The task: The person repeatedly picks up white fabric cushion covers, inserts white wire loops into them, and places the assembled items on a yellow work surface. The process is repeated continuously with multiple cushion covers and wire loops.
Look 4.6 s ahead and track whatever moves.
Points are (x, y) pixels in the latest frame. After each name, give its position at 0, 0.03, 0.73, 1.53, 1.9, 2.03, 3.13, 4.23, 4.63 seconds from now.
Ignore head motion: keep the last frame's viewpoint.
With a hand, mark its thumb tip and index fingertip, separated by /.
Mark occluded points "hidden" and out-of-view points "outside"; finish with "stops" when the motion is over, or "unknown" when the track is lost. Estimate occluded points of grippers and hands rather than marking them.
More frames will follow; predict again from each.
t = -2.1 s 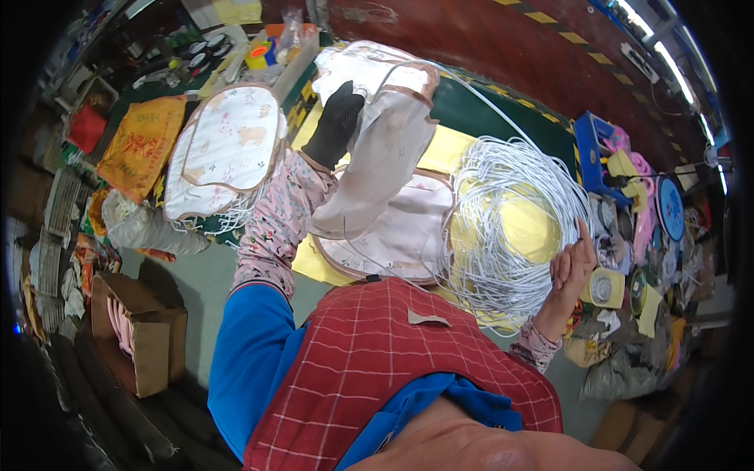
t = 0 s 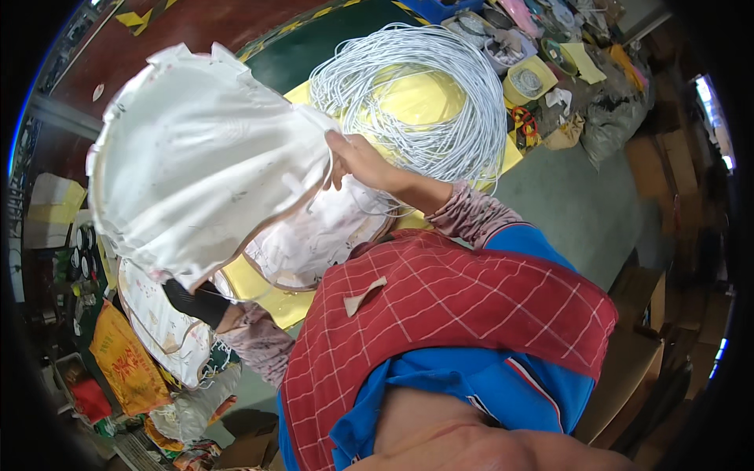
white fabric cushion cover: (206, 165) (215, 159) (164, 312) (164, 312) (164, 312) (164, 312) (164, 312) (164, 312) hidden
white fabric cushion cover: (318, 235) (318, 235) (318, 235) (318, 235) (305, 212) (292, 199) (252, 260) (240, 186) (168, 219)
white wire loop: hidden hidden (474, 80) (304, 86) (323, 89) (322, 80) hidden hidden hidden
left hand: (165, 272)/(156, 263) (169, 275)/(159, 268) (261, 242)/(246, 229) (321, 184)/(319, 173) (295, 143)/(293, 139) (257, 138)/(263, 138) (258, 187)/(234, 166) (199, 276)/(191, 262) (161, 315)/(156, 309)
right hand: (339, 118)/(330, 141) (339, 128)/(325, 145) (479, 93)/(483, 93) (392, 99)/(375, 92) (444, 131)/(428, 111) (464, 123)/(446, 108) (357, 151)/(323, 138) (295, 111)/(302, 127) (419, 106)/(413, 101)

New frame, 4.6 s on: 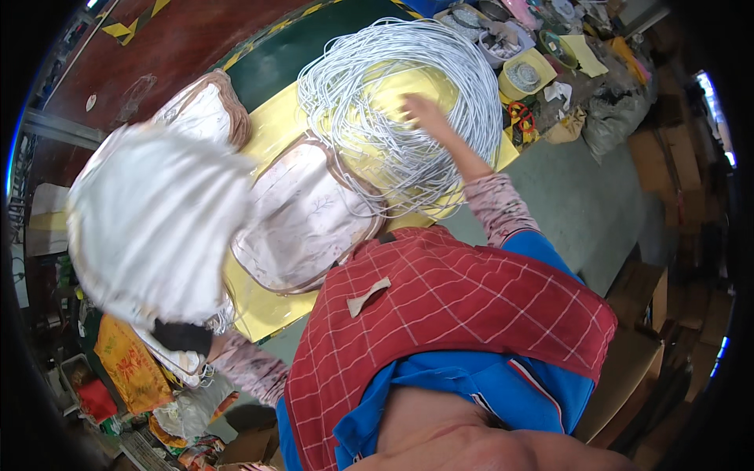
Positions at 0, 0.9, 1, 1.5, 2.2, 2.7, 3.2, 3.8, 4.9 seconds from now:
white fabric cushion cover: (159, 224) (161, 308) stops
white fabric cushion cover: (304, 214) (304, 214) (304, 214) (304, 214) (295, 211) (224, 223) (169, 307) (219, 247) (221, 185)
white wire loop: hidden (399, 12) (382, 1) (408, 9) (313, 66) (243, 80) hidden hidden hidden
left hand: (152, 320)/(148, 313) (397, 220)/(397, 195) (394, 220)/(397, 200) (386, 238)/(398, 225) (281, 143)/(281, 139) (175, 201)/(176, 191) (249, 194)/(233, 192) (211, 205)/(198, 196) (197, 290)/(191, 285)
right hand: (408, 103)/(403, 97) (428, 30)/(405, 24) (409, 17)/(380, 10) outside (431, 111)/(417, 92) (449, 94)/(419, 80) (316, 161)/(280, 140) (318, 167)/(293, 161) (341, 149)/(329, 164)

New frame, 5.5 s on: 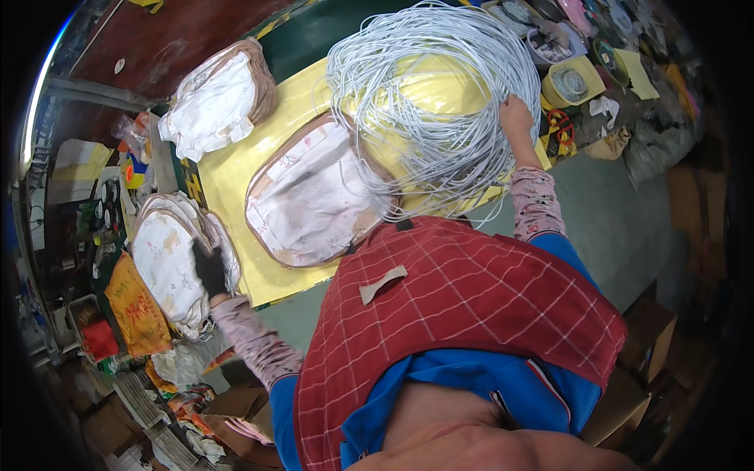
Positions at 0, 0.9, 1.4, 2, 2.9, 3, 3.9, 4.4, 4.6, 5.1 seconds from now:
white fabric cushion cover: (316, 194) (316, 194) (316, 180) (241, 188) (227, 185) (220, 206) (227, 116) (134, 250) (175, 259) (175, 259)
white wire loop: (507, 88) (370, 18) (352, 46) (270, 56) hidden hidden (367, 146) hidden hidden hidden
white wire loop: hidden hidden hidden hidden hidden hidden hidden hidden (501, 98) (404, 4)
left hand: (218, 248)/(194, 240) (364, 195)/(372, 181) (292, 116)/(295, 113) (186, 179)/(177, 170) (203, 178)/(192, 156) (241, 153)/(227, 138) (178, 228)/(175, 218) (156, 264)/(140, 261) (251, 218)/(236, 201) (395, 218)/(398, 196)
right hand: (502, 104)/(508, 104) (430, 40)/(422, 31) (475, 85)/(457, 75) (473, 66)/(438, 54) (326, 147)/(277, 128) (327, 155)/(284, 135) (364, 97)/(352, 130) (497, 113)/(503, 117) (503, 109)/(511, 112) (413, 8)/(388, 9)

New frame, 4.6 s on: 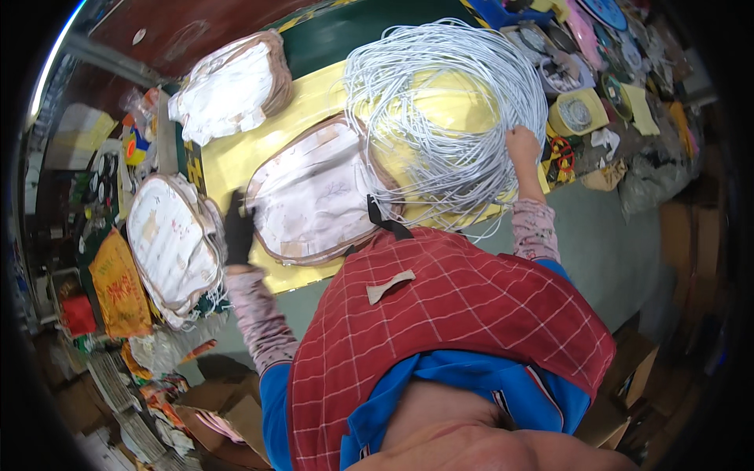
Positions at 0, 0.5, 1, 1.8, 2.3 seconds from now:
white wire loop: (509, 120) (434, 23) (458, 11) (435, 69) (335, 142)
left hand: (252, 210)/(238, 191) (394, 226)/(400, 206) (400, 227)/(414, 218) (382, 231)/(396, 222) (352, 194)/(349, 192)
right hand: (510, 131)/(517, 135) (444, 29)/(419, 25) outside (387, 12)/(368, 9) (273, 62)/(296, 54)

